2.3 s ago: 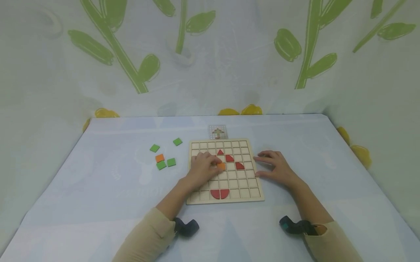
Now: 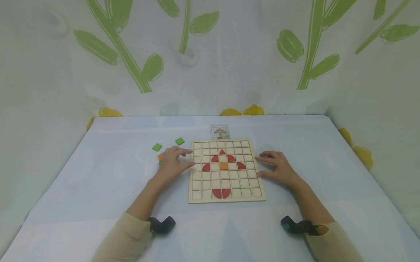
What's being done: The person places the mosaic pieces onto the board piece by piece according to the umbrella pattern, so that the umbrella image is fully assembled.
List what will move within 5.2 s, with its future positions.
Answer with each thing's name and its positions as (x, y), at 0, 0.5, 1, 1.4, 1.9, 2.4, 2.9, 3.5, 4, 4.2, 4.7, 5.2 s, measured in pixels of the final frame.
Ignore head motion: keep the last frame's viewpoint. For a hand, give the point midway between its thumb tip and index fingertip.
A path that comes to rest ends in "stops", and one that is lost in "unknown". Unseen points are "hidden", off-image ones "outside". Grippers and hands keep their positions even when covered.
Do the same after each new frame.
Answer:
orange square tile: (161, 157) (161, 157) (161, 157) (162, 156) (161, 155) (162, 154) (172, 155) (184, 157) (197, 160) (202, 162) (213, 168) (222, 176)
left hand: (192, 158) (176, 155) (163, 154) (159, 154) (157, 155) (160, 154) (170, 156) (183, 158) (196, 162) (201, 163) (213, 170) (221, 177)

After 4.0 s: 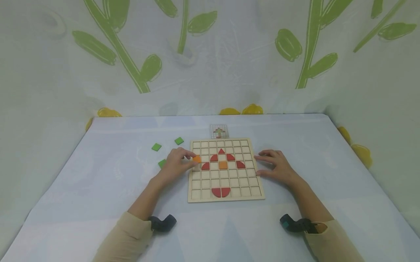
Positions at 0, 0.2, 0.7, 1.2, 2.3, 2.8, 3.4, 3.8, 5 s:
orange square tile: (196, 159) (201, 161) (212, 167) (221, 175) (225, 183) stops
left hand: (196, 161) (201, 163) (212, 170) (220, 176) (224, 184) (221, 183) (211, 174) (205, 170) (180, 161)

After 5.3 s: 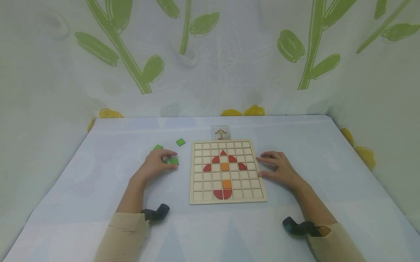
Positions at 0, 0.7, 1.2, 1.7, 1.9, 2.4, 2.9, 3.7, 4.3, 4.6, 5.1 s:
green square tile: (174, 162) (176, 161) (184, 160) (194, 158) (198, 157) (211, 157) (222, 158) stops
left hand: (175, 162) (176, 161) (184, 161) (195, 158) (200, 158) (213, 158) (223, 159) (225, 159) (224, 159) (220, 157) (206, 152)

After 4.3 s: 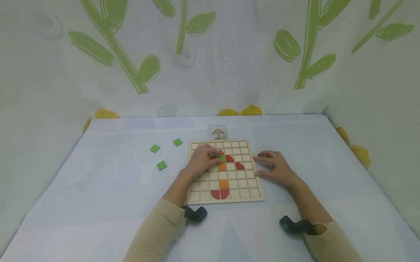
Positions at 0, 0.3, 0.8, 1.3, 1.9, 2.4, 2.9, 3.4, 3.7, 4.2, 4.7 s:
green square tile: (177, 142) (177, 142) (177, 142) (177, 142) (177, 142) (177, 143) (179, 144) (186, 147) (191, 147) (201, 149) (212, 153)
left hand: (221, 159) (217, 156) (203, 152) (185, 144) (175, 140) (175, 142) (177, 143) (184, 146) (190, 148) (200, 150) (212, 154)

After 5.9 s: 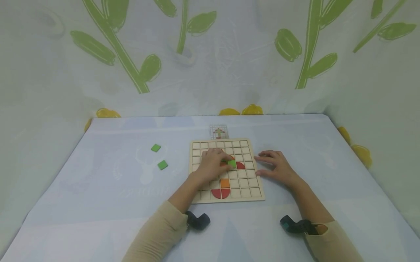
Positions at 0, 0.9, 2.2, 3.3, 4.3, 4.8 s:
left hand: (232, 164) (231, 166) (207, 169) (172, 165) (165, 166) (171, 167)

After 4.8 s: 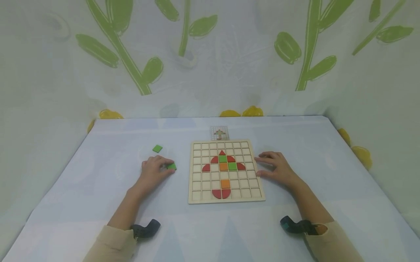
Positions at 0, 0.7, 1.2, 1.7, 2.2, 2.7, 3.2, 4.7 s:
green square tile: (172, 167) (182, 165) (193, 165) (204, 165) (213, 166) stops
left hand: (172, 167) (183, 166) (195, 166) (206, 166) (215, 167) (216, 167) (216, 167) (191, 162)

